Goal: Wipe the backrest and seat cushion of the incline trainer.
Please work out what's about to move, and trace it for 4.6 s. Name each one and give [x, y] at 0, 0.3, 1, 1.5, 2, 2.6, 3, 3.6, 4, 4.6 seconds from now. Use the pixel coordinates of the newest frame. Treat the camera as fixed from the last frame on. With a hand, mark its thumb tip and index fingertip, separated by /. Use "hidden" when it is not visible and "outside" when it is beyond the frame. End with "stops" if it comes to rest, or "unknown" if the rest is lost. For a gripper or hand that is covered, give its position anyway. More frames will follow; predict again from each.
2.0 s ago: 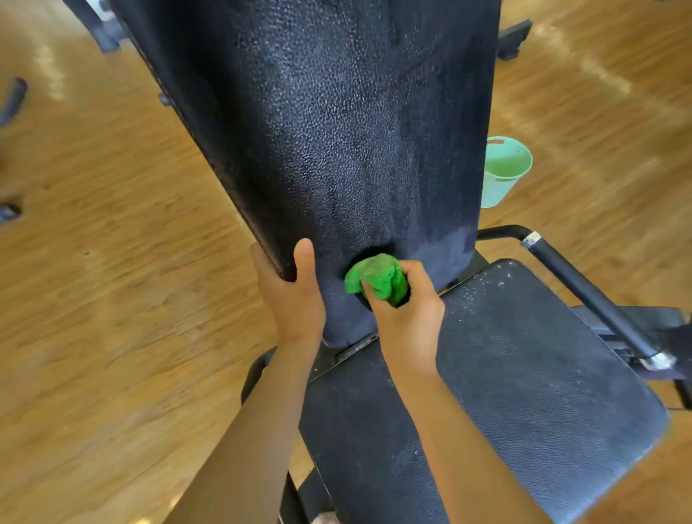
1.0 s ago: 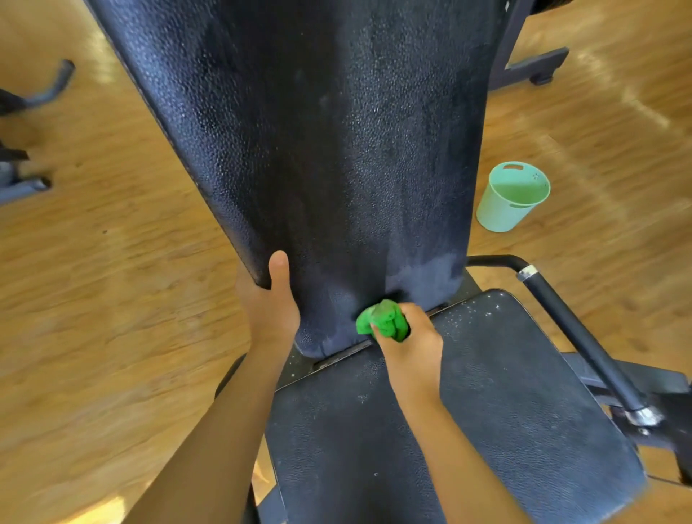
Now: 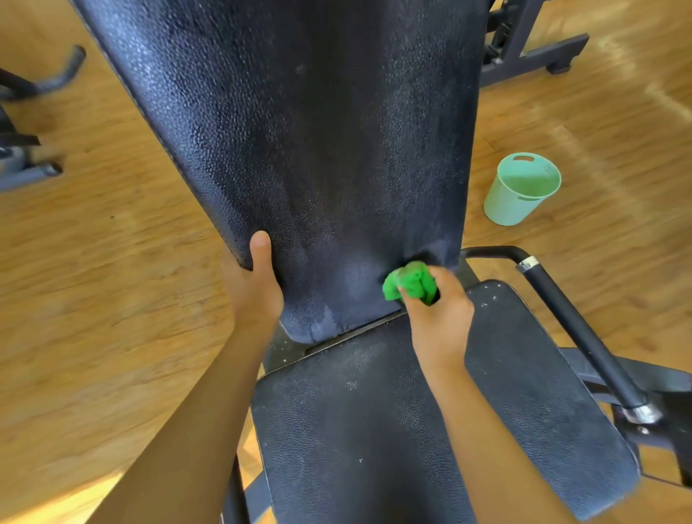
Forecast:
green towel with black trim: [411, 283] [437, 218] [455, 244] [450, 276] [482, 215] [462, 285] [456, 286] [356, 241] [329, 320] [317, 322]
right hand: [405, 287]/[411, 273] [427, 220]/[442, 205] [443, 242]/[459, 230] [439, 279]/[449, 270] [470, 214]/[482, 208] [451, 285]/[459, 279] [448, 284]/[461, 275] [345, 242]/[361, 229] [321, 320]/[325, 315] [306, 318]/[317, 324]

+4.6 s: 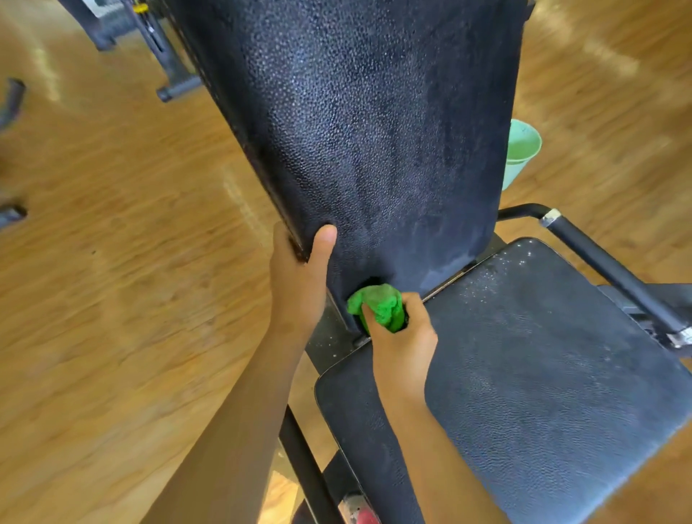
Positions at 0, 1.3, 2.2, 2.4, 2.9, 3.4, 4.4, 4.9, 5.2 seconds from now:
green towel with black trim: [378, 306] [368, 331] [378, 336] [389, 323] [469, 274] [400, 310] [512, 208] [498, 255] [486, 263]
left hand: [330, 227]/[315, 211] [339, 236]/[319, 217] [334, 233]/[321, 224] [340, 235]/[323, 230] [363, 253]/[324, 225] [377, 266]/[331, 241] [372, 264]/[341, 238] [375, 266]/[339, 241] [370, 264]/[331, 244]
right hand: [365, 305]/[381, 307] [354, 325]/[374, 335] [372, 343]/[387, 336] [387, 330]/[397, 323] [464, 279]/[473, 276] [393, 313]/[407, 315] [501, 209]/[514, 203] [486, 256]/[495, 250] [480, 265]/[486, 258]

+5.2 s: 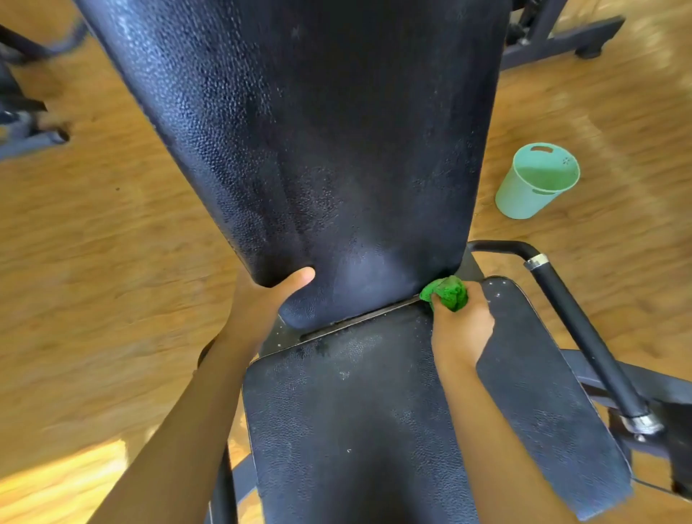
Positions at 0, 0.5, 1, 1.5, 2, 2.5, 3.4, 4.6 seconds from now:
green towel with black trim: [446, 293] [389, 300] [329, 327] [312, 338] [445, 288] [375, 284] [315, 308] [329, 317]
left hand: [312, 267]/[285, 237] [316, 270]/[289, 236] [308, 277]/[285, 241] [297, 281]/[284, 247] [299, 276]/[280, 240] [302, 271]/[279, 237] [282, 266]/[274, 248] [293, 292]/[272, 267]
right hand: [438, 293]/[448, 287] [385, 301]/[392, 298] [319, 326]/[331, 324] [305, 341]/[309, 339] [440, 287]/[450, 284] [363, 285]/[375, 279] [305, 311]/[319, 312] [320, 323]/[329, 305]

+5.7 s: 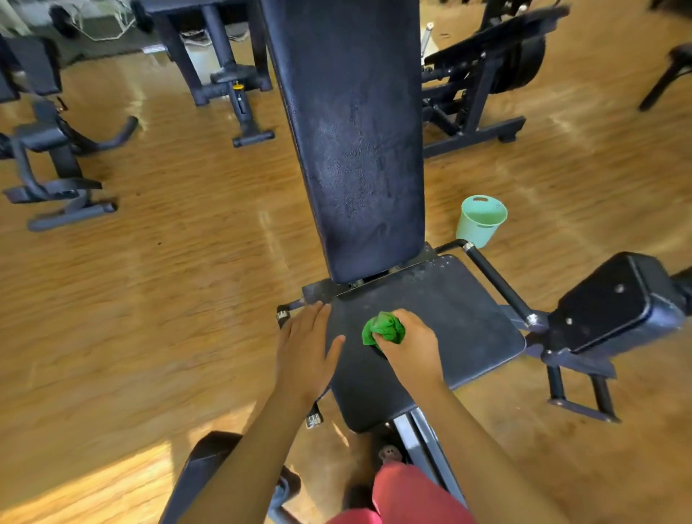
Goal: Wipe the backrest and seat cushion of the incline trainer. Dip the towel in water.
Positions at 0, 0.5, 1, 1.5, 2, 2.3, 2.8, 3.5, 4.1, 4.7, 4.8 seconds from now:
green towel with black trim: [384, 330] [463, 363] [562, 336] outside outside outside outside outside outside outside outside
left hand: [340, 331]/[326, 303] [395, 364]/[383, 329] [482, 335]/[471, 301] [648, 263]/[606, 240] outside/[680, 241] outside outside outside outside outside outside
right hand: [377, 334]/[382, 323] [456, 366]/[463, 359] [550, 335]/[562, 327] [691, 252]/outside outside outside outside outside outside outside outside

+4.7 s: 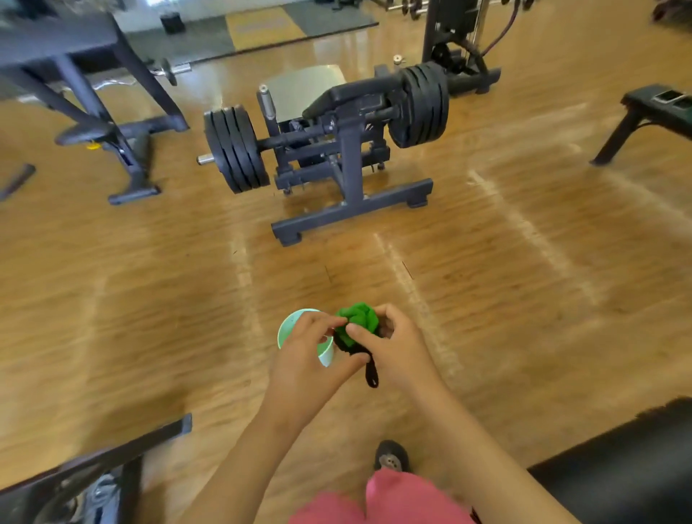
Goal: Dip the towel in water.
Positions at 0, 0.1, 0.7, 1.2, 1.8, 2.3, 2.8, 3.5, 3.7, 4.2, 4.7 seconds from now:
green towel with black trim: [358, 325] [352, 308] [322, 271] [299, 249] [303, 247] [308, 257] [293, 266] [269, 261] [261, 286] [252, 266] [239, 254]
left hand: [364, 358]/[351, 322] [364, 334]/[347, 301] [307, 262]/[302, 273] [296, 222]/[296, 239] [296, 243]/[293, 231] [280, 238]/[273, 225] [283, 250]/[296, 248] [238, 233]/[266, 249] [249, 244]/[275, 269] [252, 239]/[267, 249] [228, 229]/[245, 235]
right hand: [347, 329]/[359, 324] [347, 317]/[354, 310] [336, 263]/[342, 263] [308, 243]/[300, 236] [323, 247]/[313, 241] [331, 242]/[317, 236] [333, 222]/[327, 223] [296, 270]/[284, 250] [285, 279]/[257, 264] [266, 254]/[276, 251] [261, 230]/[260, 241]

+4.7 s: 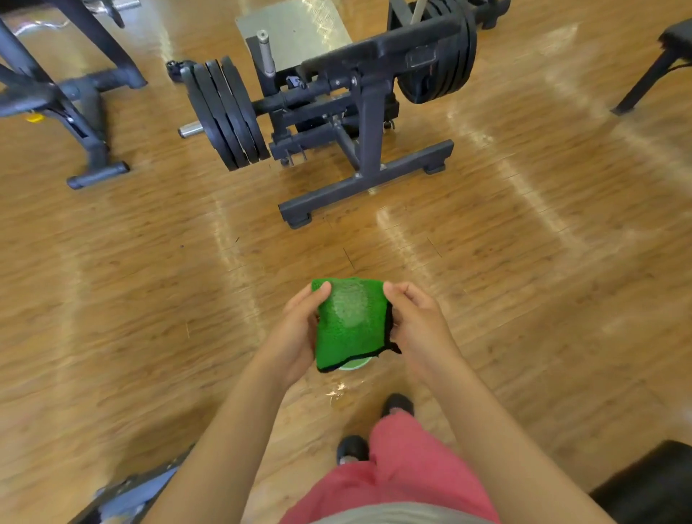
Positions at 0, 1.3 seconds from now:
green towel with black trim: [353, 321] [312, 341]
left hand: [334, 286]/[348, 286] [303, 336]/[304, 332]
right hand: [378, 284]/[379, 299] [325, 335]/[324, 332]

